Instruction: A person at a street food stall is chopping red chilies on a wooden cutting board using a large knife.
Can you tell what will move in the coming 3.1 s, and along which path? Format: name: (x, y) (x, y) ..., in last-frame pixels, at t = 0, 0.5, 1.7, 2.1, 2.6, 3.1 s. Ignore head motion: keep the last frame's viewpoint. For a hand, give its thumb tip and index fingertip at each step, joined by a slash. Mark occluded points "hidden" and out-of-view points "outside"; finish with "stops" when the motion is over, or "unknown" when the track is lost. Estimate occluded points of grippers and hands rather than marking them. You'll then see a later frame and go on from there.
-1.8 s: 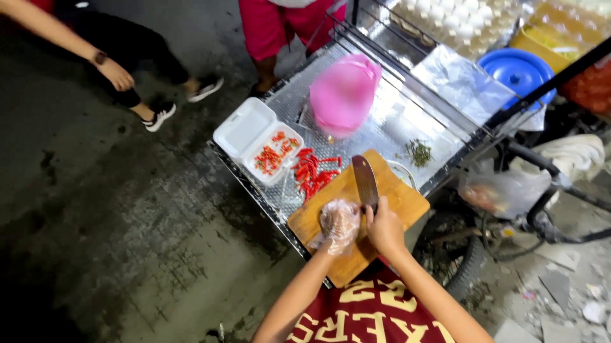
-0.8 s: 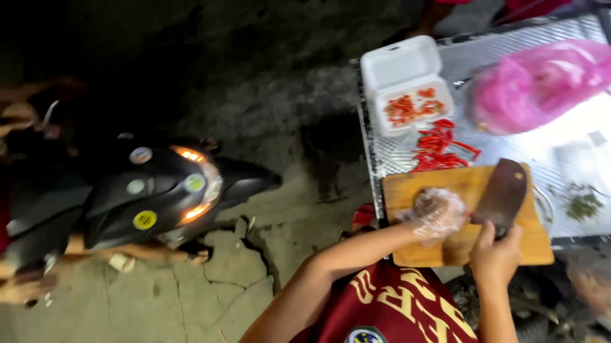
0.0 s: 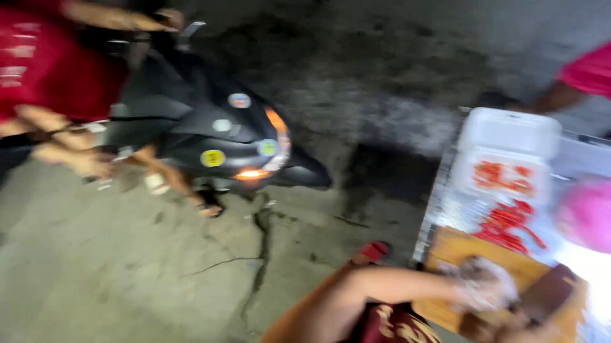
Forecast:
large cleaver knife: (544, 298) (548, 309) (568, 342) (545, 338) (557, 280) (535, 183)
red chili pepper: (506, 300) (506, 298) (507, 291) (508, 297) (527, 245) (515, 172)
left hand: (499, 301)/(494, 307) (505, 292)/(493, 290) (513, 280)/(501, 276) (492, 285)/(493, 283) (509, 231)/(523, 227) (512, 162)/(518, 161)
right hand: (506, 293)/(513, 297) (527, 318)/(533, 322) outside outside (556, 300)/(575, 287) (540, 198)/(556, 191)

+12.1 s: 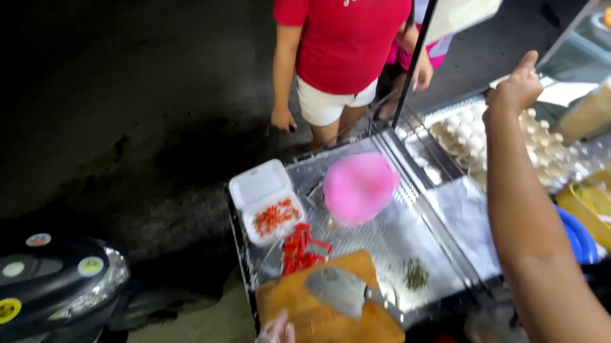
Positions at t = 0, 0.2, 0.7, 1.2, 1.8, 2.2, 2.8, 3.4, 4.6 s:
large cleaver knife: (346, 293) (346, 293) (348, 288) (373, 304) (360, 317) (356, 317) (341, 295) (337, 292) (342, 279)
red chili pepper: hidden hidden hidden hidden (321, 283) (316, 295) (321, 301) (318, 303) (316, 303)
left hand: (287, 324)/(284, 310) outside/(271, 335) (285, 302)/(286, 289) (319, 249)/(323, 250) (322, 284)/(325, 278) (310, 299)/(312, 293) (315, 304)/(316, 309) (317, 309)/(311, 318) (314, 306)/(313, 302)
right hand: (538, 53)/(520, 82) (434, 181)/(436, 199) (385, 320)/(389, 306) (397, 342)/outside outside outside (330, 329)/(337, 328) (323, 325)/(331, 322) (325, 304)/(335, 308)

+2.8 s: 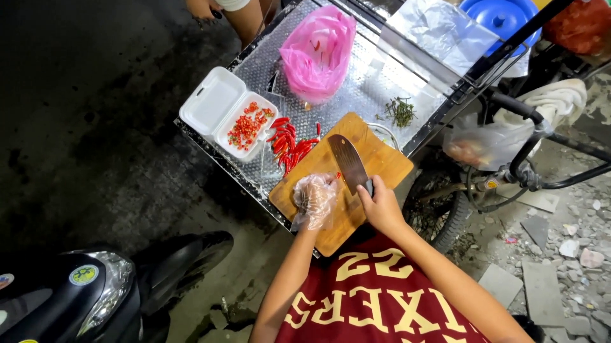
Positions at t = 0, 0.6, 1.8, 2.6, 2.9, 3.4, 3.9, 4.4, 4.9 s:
large cleaver knife: (350, 166) (345, 165) (344, 153) (353, 160) (350, 161) (359, 158) (348, 160) stops
left hand: (334, 181)/(336, 185) (338, 183)/(336, 192) (336, 180)/(333, 177) (324, 193)/(334, 186) (326, 192)/(336, 189) (333, 208)/(338, 203) (343, 186)/(334, 190) (336, 185)/(336, 188) (335, 187)/(332, 189)
right hand: (359, 189)/(364, 186) (352, 188)/(357, 184) (345, 172)/(354, 173) (358, 183)/(364, 185) (353, 184)/(360, 194) (366, 181)/(369, 183) (364, 179)/(367, 178) (353, 183)/(357, 181) (350, 183)/(354, 180)

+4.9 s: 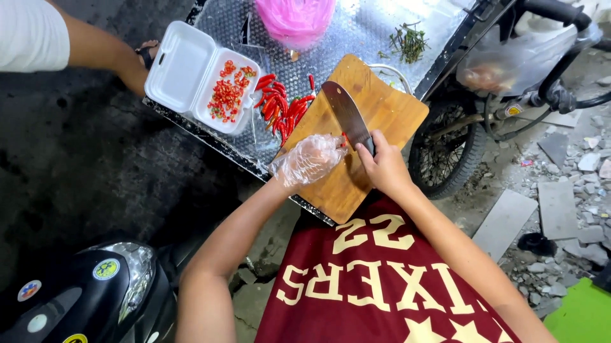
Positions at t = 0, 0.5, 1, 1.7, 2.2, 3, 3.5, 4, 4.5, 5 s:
large cleaver knife: (348, 117) (348, 121) (345, 118) (351, 108) (347, 112) (346, 117) (346, 118) (343, 124) (341, 102) (346, 113)
right hand: (359, 147)/(363, 143) (358, 151)/(365, 148) (356, 149)/(363, 148) (360, 138)/(365, 136) (356, 142)/(363, 143) (359, 146)/(364, 144) (359, 147)/(364, 146) (355, 154)/(363, 153) (350, 128)/(361, 132) (356, 142)/(363, 146)

